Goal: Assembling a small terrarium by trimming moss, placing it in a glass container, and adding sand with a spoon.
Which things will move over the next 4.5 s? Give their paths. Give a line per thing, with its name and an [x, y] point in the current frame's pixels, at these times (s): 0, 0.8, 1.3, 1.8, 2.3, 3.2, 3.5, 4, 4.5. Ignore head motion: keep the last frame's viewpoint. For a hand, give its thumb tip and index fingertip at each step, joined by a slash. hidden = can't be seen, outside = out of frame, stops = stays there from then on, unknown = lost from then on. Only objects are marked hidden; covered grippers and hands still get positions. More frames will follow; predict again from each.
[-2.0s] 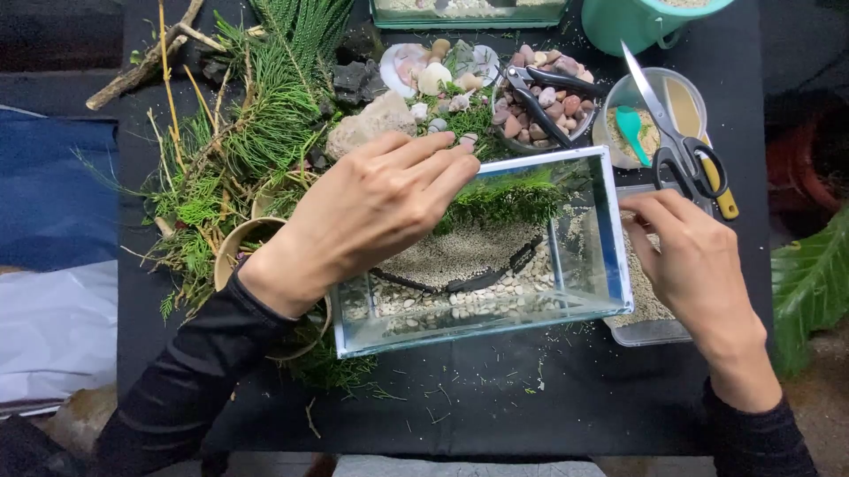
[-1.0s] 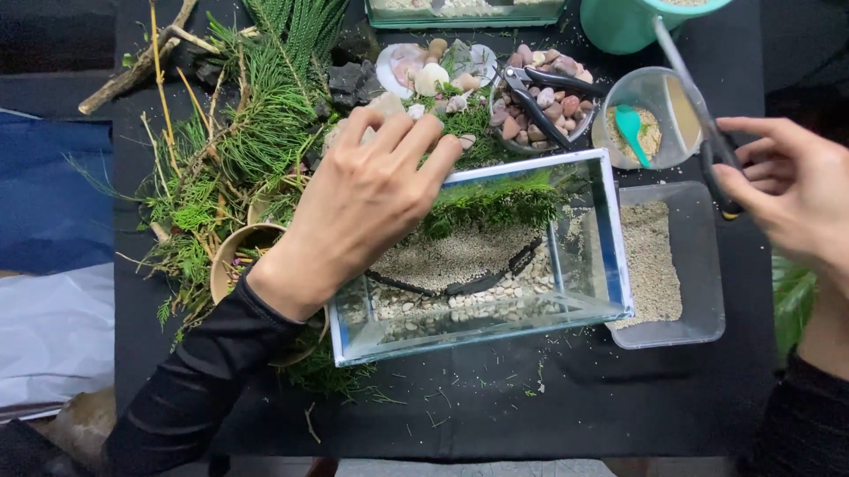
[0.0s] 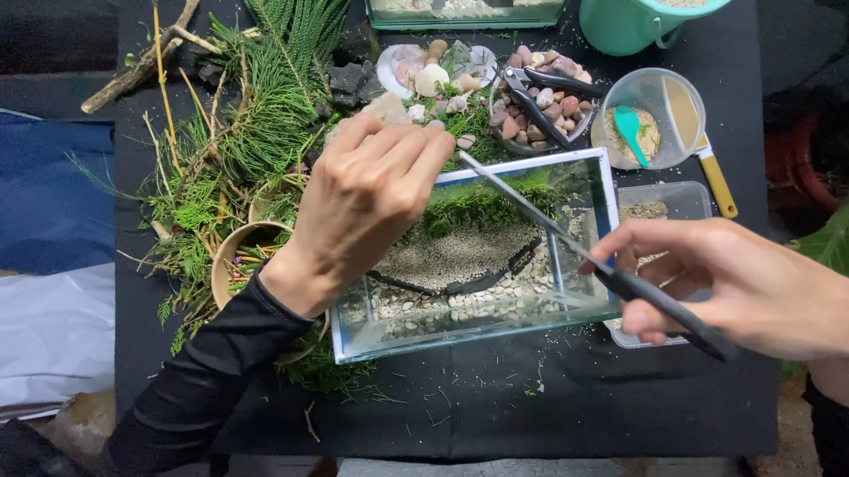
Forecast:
black-handled scissors: [600, 268] [576, 244] [648, 201] [668, 130] [657, 126] stops
small green plant sprig: hidden hidden hidden hidden hidden [449, 133] [431, 136] [439, 143] [442, 143]
left hand: [431, 142]/[442, 142] [439, 146]/[443, 151] [424, 139]/[430, 153] [435, 152]/[444, 146] [440, 149]/[445, 143] [406, 143]/[419, 151] [419, 145]/[422, 145] [416, 150]/[426, 127] [420, 145]/[422, 144]
right hand: [609, 322]/[591, 281] [567, 276]/[560, 255] [632, 247]/[623, 199] [660, 165]/[677, 132] [485, 152]/[485, 130] [459, 131]/[458, 128] [446, 146]/[433, 130] [440, 152]/[439, 147] [450, 145]/[449, 142]

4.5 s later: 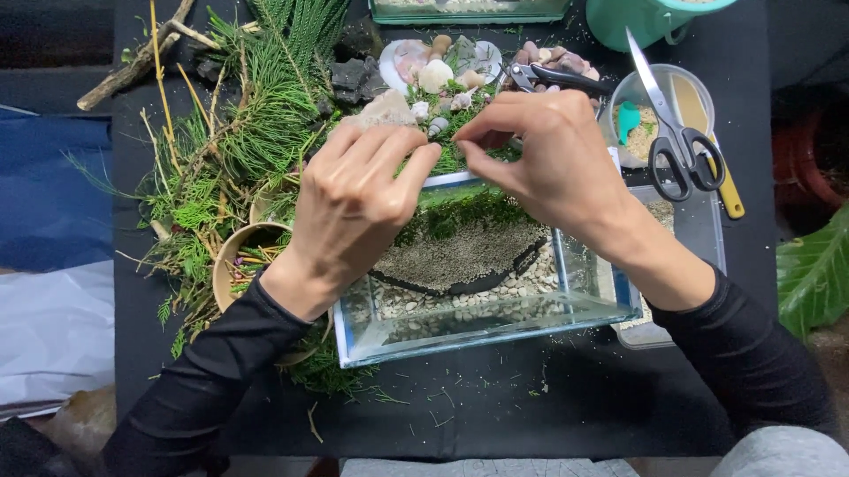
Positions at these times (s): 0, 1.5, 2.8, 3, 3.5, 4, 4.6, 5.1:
small green plant sprig: [450, 143] [440, 147] [451, 124] [458, 108] [448, 136] [450, 143] [454, 150] [459, 159]
left hand: [428, 145]/[431, 145] [437, 145]/[425, 148] [434, 139]/[436, 116] [455, 144]/[423, 145] [447, 146]/[432, 139] [443, 150]/[434, 141] [449, 155]/[434, 154] [450, 163]/[440, 160]
right hand: [459, 145]/[457, 142] [446, 156]/[447, 154] [455, 141]/[452, 111] [461, 127]/[448, 79] [447, 165]/[446, 105] [585, 55]/[597, 54] [618, 204]/[618, 172] [629, 206]/[623, 193]

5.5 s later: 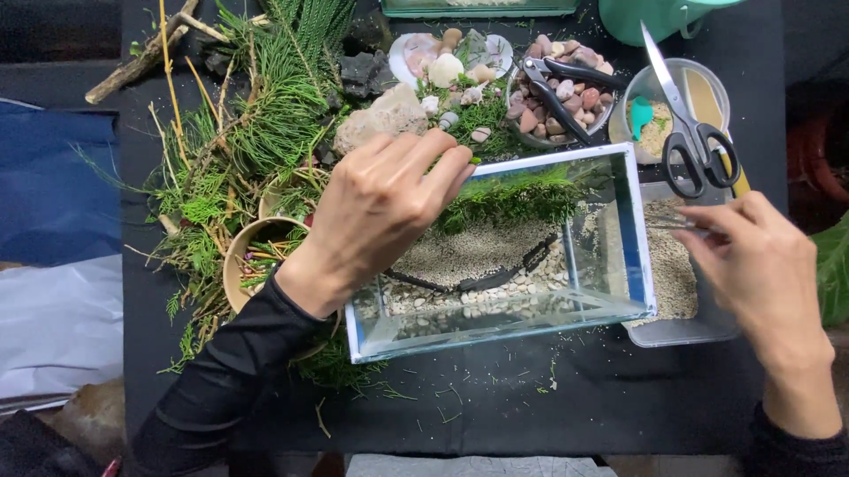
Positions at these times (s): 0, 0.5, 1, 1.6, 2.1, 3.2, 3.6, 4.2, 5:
curved metal tweezers: [683, 225] [749, 214] [564, 175] [541, 166] [541, 169] hidden hidden hidden hidden
left hand: [464, 162]/[455, 158] [465, 161]/[456, 164] [457, 163]/[462, 155] [454, 165]/[464, 150] [474, 176]/[464, 153] [411, 225]/[433, 217] [385, 229]/[393, 236] [397, 229]/[405, 231] [401, 229]/[414, 222]
right hand: [676, 239]/[688, 212] [764, 225]/[769, 210] [575, 192]/[567, 163] [558, 175]/[541, 155] [557, 178]/[550, 159] [517, 250]/[525, 265] [498, 247]/[490, 247] [498, 248]/[485, 250] [494, 249]/[483, 246]

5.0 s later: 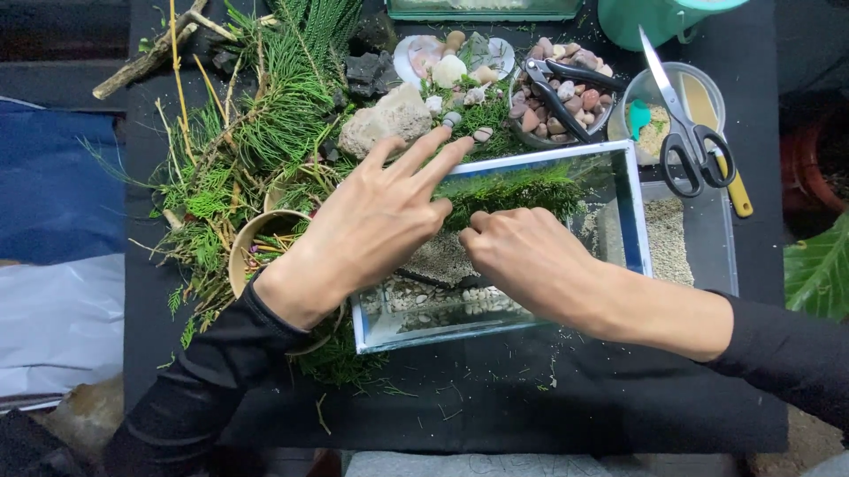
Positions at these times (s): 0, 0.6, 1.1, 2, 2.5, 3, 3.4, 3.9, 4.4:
curved metal tweezers: hidden [498, 250] [523, 243] [504, 253] hidden hidden hidden hidden hidden
left hand: [409, 220]/[421, 214] [464, 250]/[429, 203] [445, 238]/[418, 232] [412, 220]/[408, 234] [407, 216]/[403, 236] [407, 217]/[404, 242] [449, 219]/[454, 212] [468, 227]/[451, 235] [469, 230]/[456, 225]
right hand: [499, 242]/[488, 239] [496, 261]/[504, 258] [516, 258]/[514, 240] [500, 265]/[500, 249] [496, 248]/[498, 254] [507, 250]/[498, 253] [505, 252]/[503, 254] [496, 248]/[511, 260] [503, 245]/[507, 256]

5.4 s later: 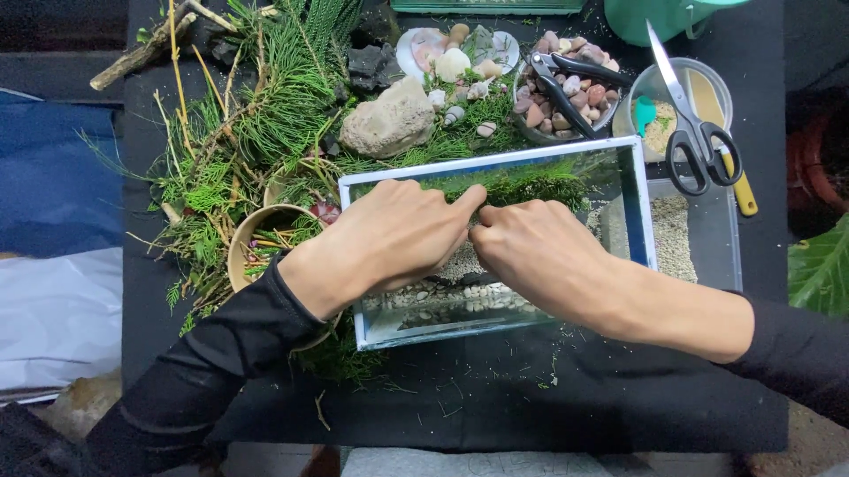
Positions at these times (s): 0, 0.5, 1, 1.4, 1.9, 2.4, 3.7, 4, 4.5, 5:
curved metal tweezers: hidden hidden [565, 246] [589, 239] [602, 138] [553, 98] [572, 86] [647, 14] [599, 81] [608, 107]
small green plant sprig: hidden hidden [508, 233] [524, 221] [521, 183] [498, 158] [499, 122] [492, 120] [493, 122] [487, 125]
left hand: [470, 221]/[458, 218] [467, 218]/[459, 217] [460, 216]/[450, 226] [507, 235]/[483, 218] [484, 176]/[479, 172] [485, 144]/[458, 153] [498, 133]/[479, 111] [478, 123]/[475, 106] [481, 119]/[461, 130] [476, 122]/[454, 141]
right hand: [504, 239]/[508, 252] [505, 237]/[507, 249] [594, 261]/[568, 242] [610, 255]/[582, 236] [618, 171]/[609, 140] [501, 163]/[508, 151] [497, 139]/[506, 128] [619, 48]/[587, 19] [573, 94]/[582, 65] [698, 121]/[724, 94]

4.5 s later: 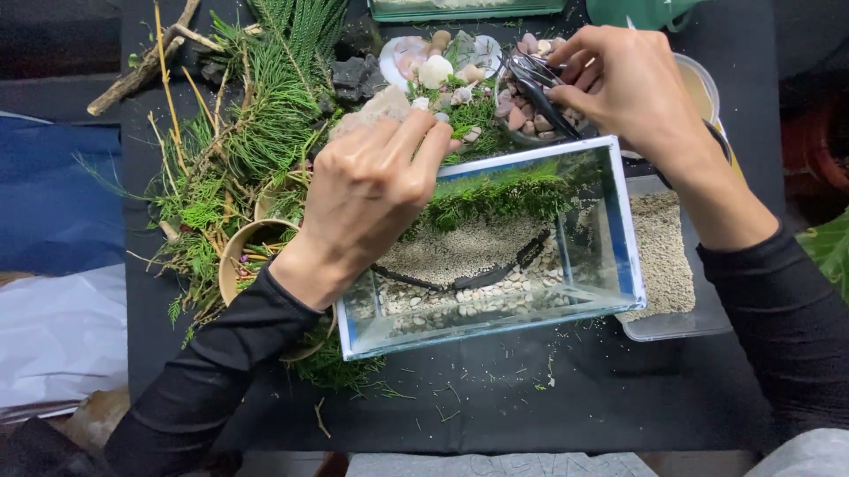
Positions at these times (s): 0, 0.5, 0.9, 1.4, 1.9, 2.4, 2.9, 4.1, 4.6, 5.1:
black-handled scissors: [674, 117] [674, 117] [670, 115] [686, 145] [581, 195] [582, 197] [682, 116] [663, 120] [663, 120] hidden
curved metal tweezers: [564, 87] [573, 113] [573, 113] [573, 113] [573, 113] [573, 113] [573, 113] hidden hidden hidden
small green plant sprig: [459, 134] [454, 137] [456, 138] [453, 136] [450, 135] [450, 136] [453, 138] [460, 152] [461, 158] [469, 162]
left hand: [447, 131]/[428, 143] [443, 135]/[424, 153] [447, 137]/[426, 151] [448, 142]/[425, 154] [445, 142]/[420, 161] [444, 141]/[422, 160] [447, 143]/[425, 152] [461, 155]/[441, 138] [483, 183]/[443, 159] [465, 165]/[451, 155]
right hand: [548, 98]/[554, 69] [676, 118]/[701, 90] [676, 166]/[700, 110] [715, 216]/[687, 133] [602, 270]/[587, 191] [605, 260]/[583, 197] [666, 163]/[682, 123] [460, 174]/[462, 146] [458, 162]/[465, 147] [534, 88]/[533, 79]

